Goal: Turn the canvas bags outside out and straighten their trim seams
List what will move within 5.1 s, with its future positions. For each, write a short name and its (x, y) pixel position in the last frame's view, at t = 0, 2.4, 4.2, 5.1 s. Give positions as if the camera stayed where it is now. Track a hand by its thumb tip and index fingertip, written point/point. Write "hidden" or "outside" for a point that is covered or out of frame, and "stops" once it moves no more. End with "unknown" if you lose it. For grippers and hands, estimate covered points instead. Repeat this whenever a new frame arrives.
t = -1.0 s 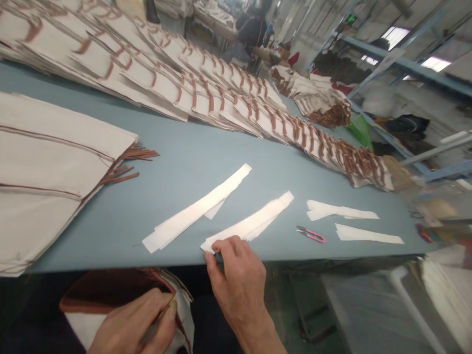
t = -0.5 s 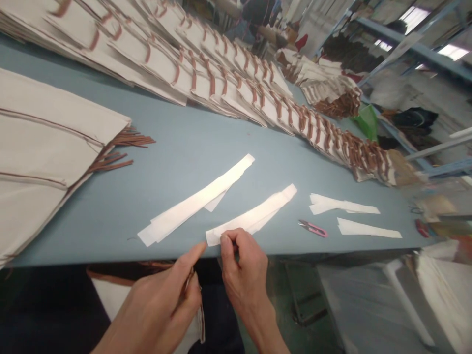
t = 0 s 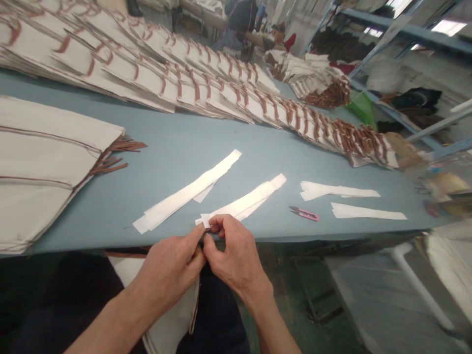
cream canvas bag with brown trim: (164, 310) (133, 252) hidden outside
white fabric strip: (245, 202) (311, 153) (125, 330) outside
left hand: (193, 246)/(200, 244) (190, 240)/(200, 224) unknown
right hand: (210, 233)/(207, 227) (338, 135)/(336, 139) (160, 336)/(167, 330) (84, 341)/outside

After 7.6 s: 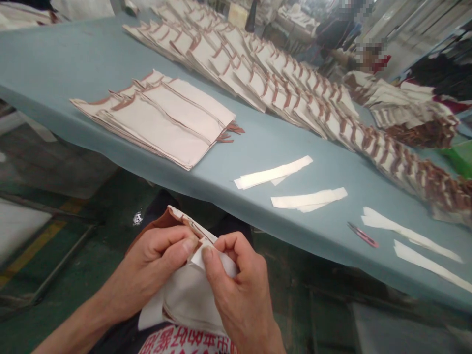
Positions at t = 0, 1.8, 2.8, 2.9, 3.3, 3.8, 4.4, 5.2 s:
cream canvas bag with brown trim: (184, 285) (176, 291) (190, 290) (192, 290) (195, 298) (192, 312) (186, 313) (179, 285)
white fabric strip: (218, 262) (220, 297) (208, 307) (209, 307) (217, 306) (226, 308) (246, 290) (216, 258)
left hand: (199, 239)/(177, 273) (201, 246)/(202, 264) (191, 249)/(209, 272) (191, 251)/(213, 273) (200, 255)/(223, 257) (200, 251)/(234, 255) (243, 228)/(195, 258) (209, 236)/(193, 235)
right hand: (203, 245)/(207, 258) (220, 248)/(213, 238) (211, 266)/(223, 267) (206, 270)/(222, 264) (216, 257)/(225, 259) (222, 250)/(232, 251) (239, 245)/(257, 252) (205, 235)/(215, 244)

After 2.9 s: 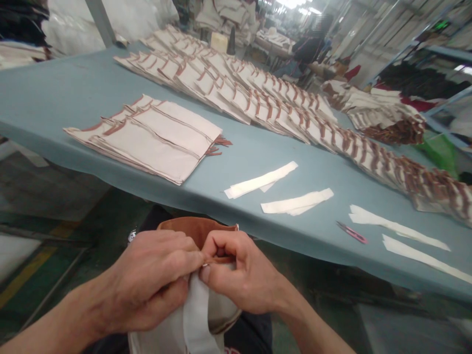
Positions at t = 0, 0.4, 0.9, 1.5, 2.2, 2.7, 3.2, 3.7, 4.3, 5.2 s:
cream canvas bag with brown trim: (181, 300) (184, 307) (181, 320) (173, 319) (171, 298) (198, 284) (233, 284) (235, 283) (195, 270) (202, 286)
white fabric strip: (197, 315) (205, 312) (213, 315) (230, 295) (207, 269) hidden hidden hidden (286, 300) (246, 287)
left hand: (180, 263)/(199, 282) (189, 266)/(211, 266) (189, 262)/(219, 263) (218, 237)/(178, 267) (197, 247)/(181, 248) (266, 235)/(258, 227) (324, 230)/(252, 243) (264, 255)/(248, 251) (224, 285)/(243, 300) (219, 265)/(218, 281)
right hand: (194, 280)/(210, 273) (202, 266)/(213, 268) (207, 259)/(220, 260) (220, 253)/(243, 258) (195, 247)/(207, 255) (233, 259)/(231, 251) (281, 246)/(269, 229) (263, 242)/(269, 251) (279, 268)/(281, 293) (245, 268)/(246, 295)

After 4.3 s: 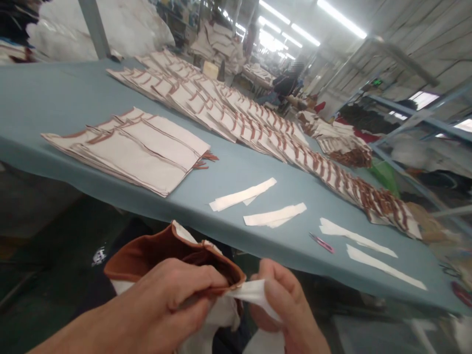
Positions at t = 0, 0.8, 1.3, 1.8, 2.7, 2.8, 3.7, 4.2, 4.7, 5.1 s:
cream canvas bag with brown trim: (177, 280) (182, 301) (182, 295) (168, 299) (173, 310) (169, 309) (161, 315) (155, 313) (158, 300) (153, 293)
white fabric strip: (258, 300) (225, 295) (223, 303) (223, 312) (204, 239) (202, 239) (206, 248) (204, 249) (198, 253) (210, 253)
left hand: (204, 296)/(222, 309) (200, 278)/(198, 294) (196, 274)/(190, 296) (190, 258)/(182, 277) (182, 271)/(172, 296) unknown
right hand: (251, 269)/(256, 297) (224, 275)/(225, 306) (210, 283)/(205, 309) (214, 305)/(226, 334) (194, 240)/(202, 258) (193, 247)/(202, 263) (196, 254)/(192, 262) (191, 252)/(192, 271) (183, 259)/(187, 280) (190, 260)/(193, 275)

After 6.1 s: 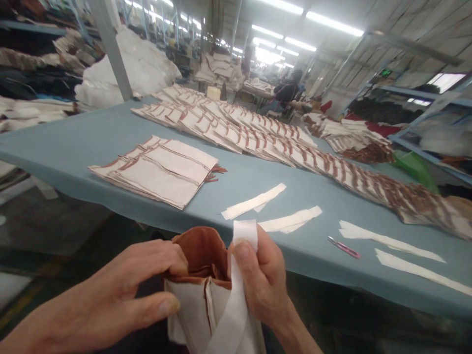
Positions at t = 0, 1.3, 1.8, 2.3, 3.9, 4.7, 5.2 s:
cream canvas bag with brown trim: (206, 300) (214, 307) (210, 307) (207, 312) (218, 309) (209, 305) (198, 304)
white fabric strip: (237, 290) (229, 297) (220, 299) (218, 297) (238, 302) (224, 289) (223, 301)
left hand: (185, 296)/(181, 293) (199, 281)/(188, 298) (203, 275)/(204, 300) (193, 291)/(213, 296) (237, 282)/(207, 316) (204, 279)/(190, 313) (205, 305)/(176, 341)
right hand: (231, 240)/(233, 261) (222, 244)/(231, 260) (217, 261)/(208, 271) (224, 241)/(217, 271) (237, 274)/(234, 280) (224, 261)/(217, 277) (226, 249)/(218, 281)

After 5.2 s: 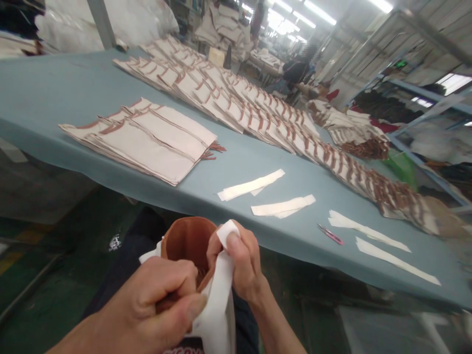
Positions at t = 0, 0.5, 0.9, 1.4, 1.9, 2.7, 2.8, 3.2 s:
cream canvas bag with brown trim: (192, 285) (193, 295) (218, 297) (218, 291) (212, 289) (179, 267) (177, 268) (173, 270)
white fabric strip: (220, 283) (236, 293) (238, 299) (235, 286) (227, 294) (213, 316) (219, 308) (213, 266)
right hand: (226, 232)/(214, 263) (255, 236)/(248, 269) (240, 248)/(246, 280) (234, 231)/(238, 256) (223, 240)/(230, 263) (203, 258)/(220, 285) (204, 255)/(216, 279) (203, 255)/(211, 270)

